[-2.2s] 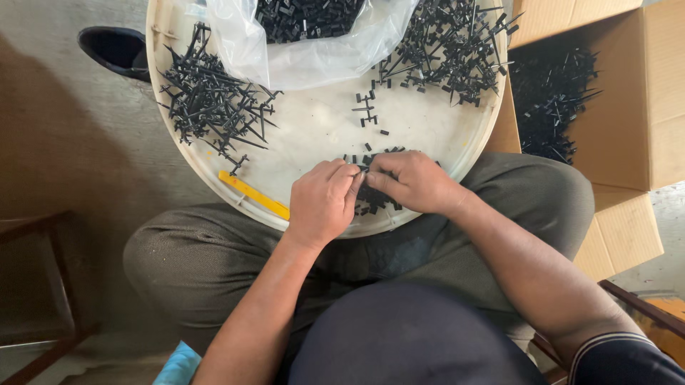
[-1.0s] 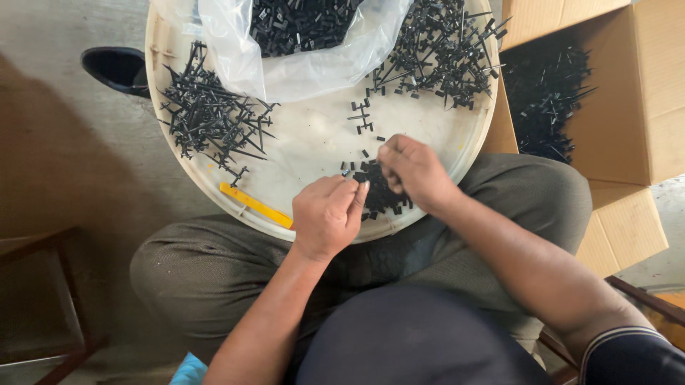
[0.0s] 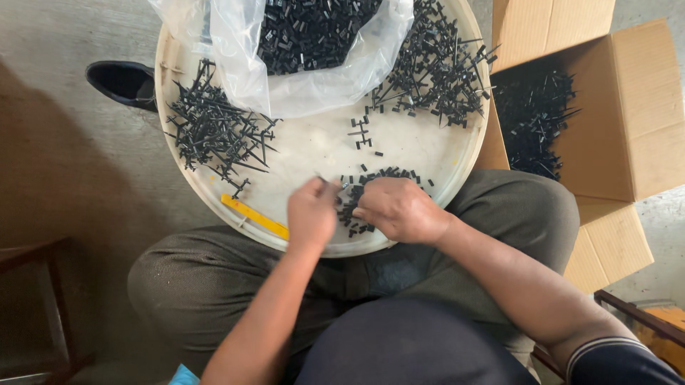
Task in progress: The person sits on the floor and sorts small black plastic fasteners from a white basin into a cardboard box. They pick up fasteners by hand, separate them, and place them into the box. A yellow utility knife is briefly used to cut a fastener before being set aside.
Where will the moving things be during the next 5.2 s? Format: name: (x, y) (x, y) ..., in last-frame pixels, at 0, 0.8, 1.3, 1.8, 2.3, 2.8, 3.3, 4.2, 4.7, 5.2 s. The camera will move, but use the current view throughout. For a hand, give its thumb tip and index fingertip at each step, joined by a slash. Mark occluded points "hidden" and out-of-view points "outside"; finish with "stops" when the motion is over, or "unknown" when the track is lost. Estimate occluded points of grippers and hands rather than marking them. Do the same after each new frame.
black plastic fastener sprue: (361, 133) (357, 151) (358, 178) hidden hidden hidden (331, 183) (346, 180) (348, 186) (320, 185)
left hand: (337, 181)/(330, 200) (341, 182)/(335, 167) (345, 172)/(343, 169) (344, 177)/(341, 174) (344, 160)/(339, 158) (340, 176)/(327, 182) (341, 177)/(330, 188) (348, 183)/(341, 194) (351, 182)/(337, 194) (332, 175)/(331, 194)
right hand: (359, 215)/(372, 211) (368, 159)/(377, 155) (369, 186)/(374, 174) (370, 158)/(370, 174) (342, 187)/(340, 187) (355, 189)/(360, 182) (369, 171)/(360, 167) (354, 178)/(364, 182) (368, 165)/(361, 175) (351, 209)/(367, 207)

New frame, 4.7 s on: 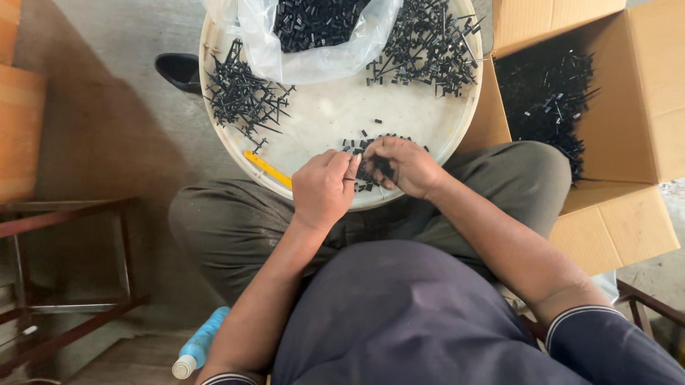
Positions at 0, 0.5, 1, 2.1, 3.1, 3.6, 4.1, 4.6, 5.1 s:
black plastic fastener sprue: (358, 163) (336, 164) (322, 156) (320, 157) hidden hidden hidden hidden hidden
black plastic fastener sprue: hidden (381, 74) (381, 74) (374, 75) (344, 155) (357, 153) stops
left hand: (359, 156)/(346, 167) (348, 157)/(345, 174) (306, 142)/(312, 147) (339, 151)/(338, 146) (346, 154)/(345, 152) (352, 160)/(351, 154) stops
right hand: (380, 148)/(373, 158) (360, 185)/(376, 184) (402, 146)/(403, 149) (378, 79)/(380, 75) (369, 140)/(364, 130) (380, 156)/(367, 146) (373, 167)/(370, 155) (373, 166)/(366, 153) (378, 160)/(370, 152)

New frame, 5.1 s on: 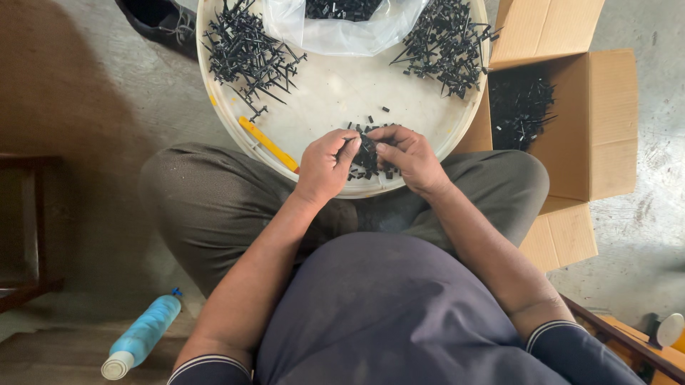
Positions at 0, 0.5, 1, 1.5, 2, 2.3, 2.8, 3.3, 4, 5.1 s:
black plastic fastener sprue: (362, 139) (362, 139) (365, 140) (357, 144) (359, 144) (360, 143) (358, 143) (338, 141) (338, 141) (364, 152)
left hand: (358, 141)/(357, 137) (358, 142)/(358, 138) (361, 145)/(359, 141) (349, 140)/(354, 147) (357, 144)/(355, 142) (359, 146)/(356, 143) (356, 142)/(357, 145) (350, 137)/(349, 139) (352, 137)/(350, 136) (361, 149)/(354, 151)
right hand: (380, 148)/(372, 139) (378, 146)/(370, 138) (386, 140)/(375, 132) (375, 161)/(366, 146) (376, 149)/(375, 155) (379, 141)/(379, 152) (372, 159)/(369, 148) (398, 132)/(390, 141) (405, 136)/(396, 138) (367, 161)/(375, 159)

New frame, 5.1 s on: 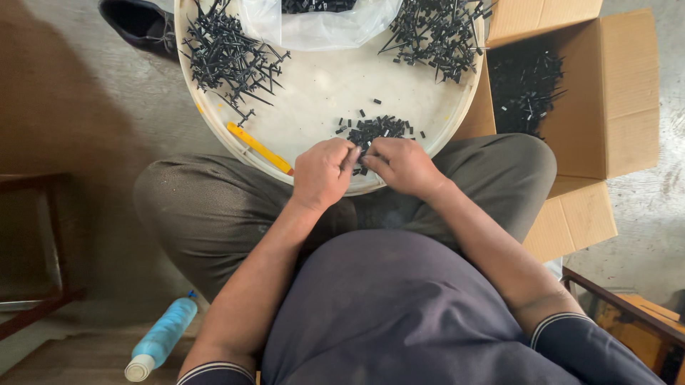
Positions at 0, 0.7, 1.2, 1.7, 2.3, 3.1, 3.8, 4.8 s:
black plastic fastener sprue: (361, 153) (348, 141) (353, 151) (355, 148) (236, 53) hidden hidden hidden
left hand: (357, 150)/(350, 152) (350, 139)/(342, 147) (356, 148)/(344, 156) (355, 145)/(341, 156) (253, 54)/(235, 48) (202, 85)/(205, 11) (225, 110)/(215, 90) (296, 130)/(293, 129)
right hand: (365, 162)/(373, 158) (367, 157)/(367, 141) (380, 139)/(386, 143) (363, 164)/(372, 161) (393, 146)/(398, 139) (377, 135)/(368, 137) (314, 118)/(321, 112) (356, 108)/(315, 86)

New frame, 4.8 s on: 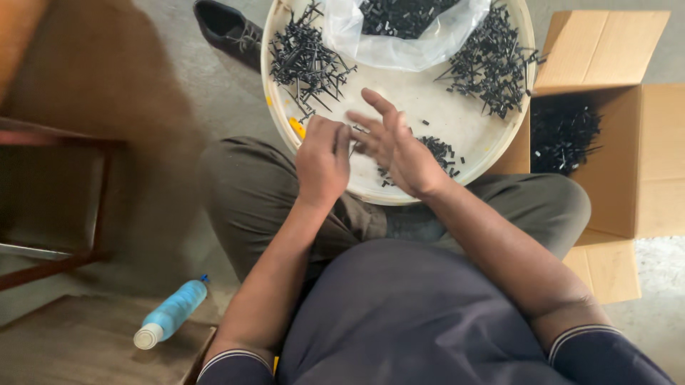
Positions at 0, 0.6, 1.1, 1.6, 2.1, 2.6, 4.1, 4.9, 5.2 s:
yellow utility knife: (300, 129) (300, 129) (358, 142) (428, 158) (438, 152) (428, 157) (428, 181) (444, 175) (445, 174)
left hand: (346, 130)/(343, 130) (307, 115)/(316, 120) (307, 128)/(321, 130) (363, 154)/(369, 150) (379, 154)/(381, 152) (385, 157)/(392, 153) (413, 172)/(406, 184) (405, 179)/(403, 182) (401, 178)/(401, 177)
right hand: (407, 114)/(368, 96) (341, 146)/(340, 131) (346, 154)/(347, 145) (421, 170)/(399, 173) (426, 175)/(401, 149) (417, 177)/(392, 163) (400, 197)/(388, 185) (405, 186)/(403, 183) (405, 185)/(403, 183)

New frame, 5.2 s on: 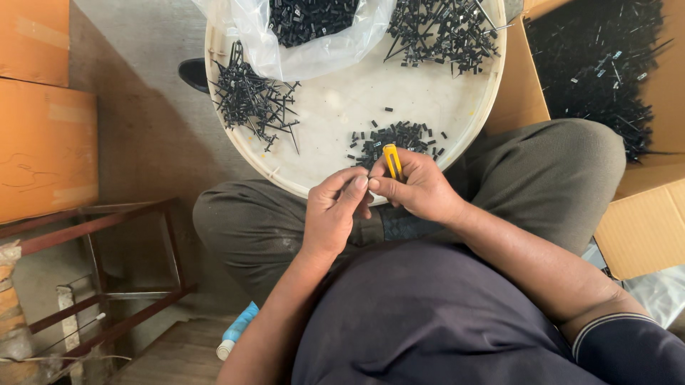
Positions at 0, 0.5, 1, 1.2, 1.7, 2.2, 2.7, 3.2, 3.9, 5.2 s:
yellow utility knife: (394, 166) (384, 166) (383, 184) (384, 186) (383, 188) (383, 191) (383, 195) (384, 181) (390, 183) (374, 163)
left hand: (361, 179)/(369, 175) (353, 181)/(365, 179) (365, 188)/(374, 188) (365, 188)/(375, 187) (365, 188)/(376, 187) (370, 189)/(379, 189) (365, 186)/(373, 189) (364, 185)/(373, 187) (348, 173)/(358, 170) (350, 177)/(356, 174)
right hand: (372, 184)/(375, 180) (388, 170)/(372, 163) (368, 212)/(382, 188) (371, 209)/(385, 188) (372, 210)/(389, 190) (372, 213)/(388, 191) (369, 219)/(386, 194) (368, 208)/(382, 179) (380, 174)/(364, 146) (381, 167)/(365, 153)

